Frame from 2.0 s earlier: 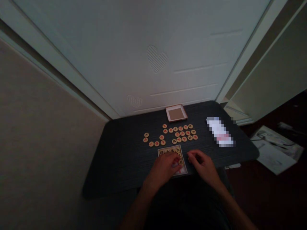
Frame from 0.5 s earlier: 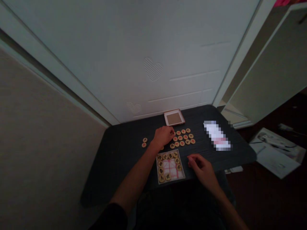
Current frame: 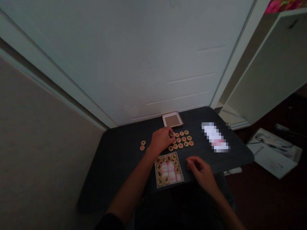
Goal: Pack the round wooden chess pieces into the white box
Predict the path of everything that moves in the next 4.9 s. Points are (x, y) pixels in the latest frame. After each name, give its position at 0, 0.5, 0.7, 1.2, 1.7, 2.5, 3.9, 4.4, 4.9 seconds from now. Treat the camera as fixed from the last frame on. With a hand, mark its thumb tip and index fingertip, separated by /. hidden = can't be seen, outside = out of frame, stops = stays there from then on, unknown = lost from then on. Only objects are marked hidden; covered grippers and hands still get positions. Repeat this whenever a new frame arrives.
white chess box base: (169, 169) (169, 169) (163, 170) (163, 166) (163, 167) (163, 171) stops
round wooden chess piece: (172, 135) (161, 167) (151, 166) (154, 163) (151, 167) (154, 173) (154, 167) (152, 166) (151, 166)
left hand: (174, 137)/(173, 135) (164, 166)/(164, 160) (153, 170)/(152, 164) (155, 167)/(155, 162) (153, 171)/(152, 166) (154, 177)/(156, 171) (154, 171)/(153, 164) (153, 170)/(151, 163) (152, 169)/(150, 162)
right hand: (188, 161)/(186, 162) (188, 162)/(186, 161) (187, 162)/(186, 161) (177, 165)/(176, 162) (175, 171)/(173, 162) (171, 175)/(164, 171) (173, 175)/(164, 171) (171, 176)/(166, 174) (165, 174)/(157, 170)

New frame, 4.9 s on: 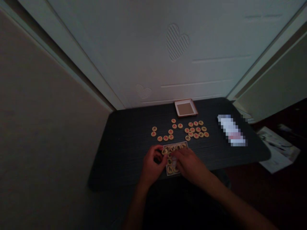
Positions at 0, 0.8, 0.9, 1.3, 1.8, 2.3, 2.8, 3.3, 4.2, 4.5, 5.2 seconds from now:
round wooden chess piece: (165, 152) (164, 152) (165, 152) (165, 152) (187, 160) (188, 159) stops
left hand: (165, 156)/(163, 149) (165, 155)/(162, 148) (166, 155)/(162, 148) (166, 155)/(163, 149) (187, 164)/(185, 161) (185, 161)/(185, 159) (183, 161)/(186, 157) (186, 160)/(185, 157) (173, 176)/(168, 156) (172, 173)/(169, 154) (170, 166)/(168, 153)
right hand: (179, 161)/(171, 157) (187, 158)/(179, 155) (187, 157)/(180, 155) (189, 159)/(183, 159) (197, 160)/(190, 157) (197, 159)/(190, 158) (197, 159)/(191, 158) (197, 160)/(191, 158) (204, 128)/(206, 125) (207, 128)/(208, 125) (207, 127)/(206, 126)

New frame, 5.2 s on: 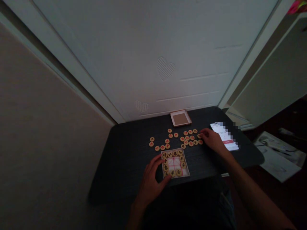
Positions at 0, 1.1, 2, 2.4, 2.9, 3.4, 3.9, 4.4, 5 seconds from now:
round wooden chess piece: (200, 135) (189, 151) (180, 159) (184, 169) stops
left hand: (167, 175)/(165, 161) (165, 169)/(166, 164) (180, 161)/(181, 158) (185, 170)/(185, 169) (186, 171)/(187, 170) (182, 169)/(185, 167) (180, 164)/(183, 163) (176, 163)/(180, 161) (168, 164)/(171, 161)
right hand: (201, 134)/(200, 134) (189, 155)/(186, 150) (188, 157)/(184, 156) (191, 158)/(187, 157) stops

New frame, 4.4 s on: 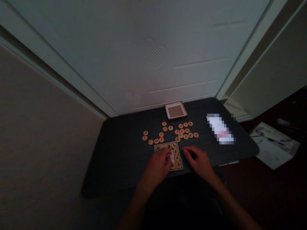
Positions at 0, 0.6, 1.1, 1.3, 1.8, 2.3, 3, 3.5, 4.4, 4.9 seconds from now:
round wooden chess piece: (191, 135) (191, 135) (191, 135) (191, 135) (191, 135) (191, 135) (190, 135) (192, 134) (165, 156) (164, 157)
left hand: (169, 158)/(173, 155) (161, 159)/(163, 155) (159, 165)/(166, 161) (158, 165)/(165, 160) (160, 167)/(167, 164) (155, 157)/(158, 153) (155, 158)/(157, 152) (155, 157)/(157, 153) (155, 158)/(158, 154) (155, 159)/(158, 155)
right hand: (185, 152)/(182, 151) (185, 152)/(182, 151) (181, 162)/(173, 158) (177, 166)/(169, 162) (177, 165)/(169, 164) (184, 157)/(175, 151) (191, 139)/(190, 132) (192, 138)/(192, 133) (165, 160)/(165, 160) (166, 159)/(164, 158)

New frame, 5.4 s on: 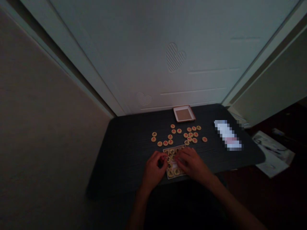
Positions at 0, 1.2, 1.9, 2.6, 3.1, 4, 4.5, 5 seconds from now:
round wooden chess piece: (154, 134) (154, 131) (181, 159) hidden hidden (183, 162) stops
round wooden chess piece: (187, 142) (187, 142) (187, 142) (187, 142) (187, 142) (191, 147) (192, 150) (191, 152)
left hand: (166, 160)/(168, 157) (159, 132)/(158, 128) (184, 162)/(185, 160) (180, 164)/(183, 162) (180, 165)/(185, 162) (182, 166)/(189, 162) (163, 158)/(169, 156) (165, 160)/(170, 156)
right hand: (178, 160)/(176, 159) (200, 149)/(197, 148) (200, 149)/(197, 149) (200, 149)/(197, 148) (199, 149)/(197, 149) (196, 152)/(191, 147) (194, 153)/(191, 150) (193, 156)/(190, 151)

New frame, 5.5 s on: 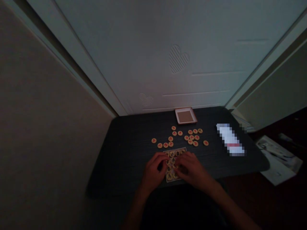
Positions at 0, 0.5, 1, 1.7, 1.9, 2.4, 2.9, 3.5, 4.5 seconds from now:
round wooden chess piece: (200, 130) (200, 130) (200, 130) (200, 130) (200, 130) (200, 130) (200, 131) (184, 156) (178, 160)
left hand: (165, 162)/(170, 160) (165, 162)/(170, 161) (170, 172)/(177, 171) (170, 165)/(173, 160) (173, 163)/(173, 153) (166, 161)/(166, 152) (163, 160)/(165, 156) stops
right hand: (176, 170)/(175, 167) (177, 171)/(176, 170) (191, 162)/(188, 159) (198, 158)/(194, 156) (197, 159)/(193, 157) (206, 144)/(203, 140) (199, 133)/(199, 132) (186, 159)/(184, 155) (181, 165)/(177, 162)

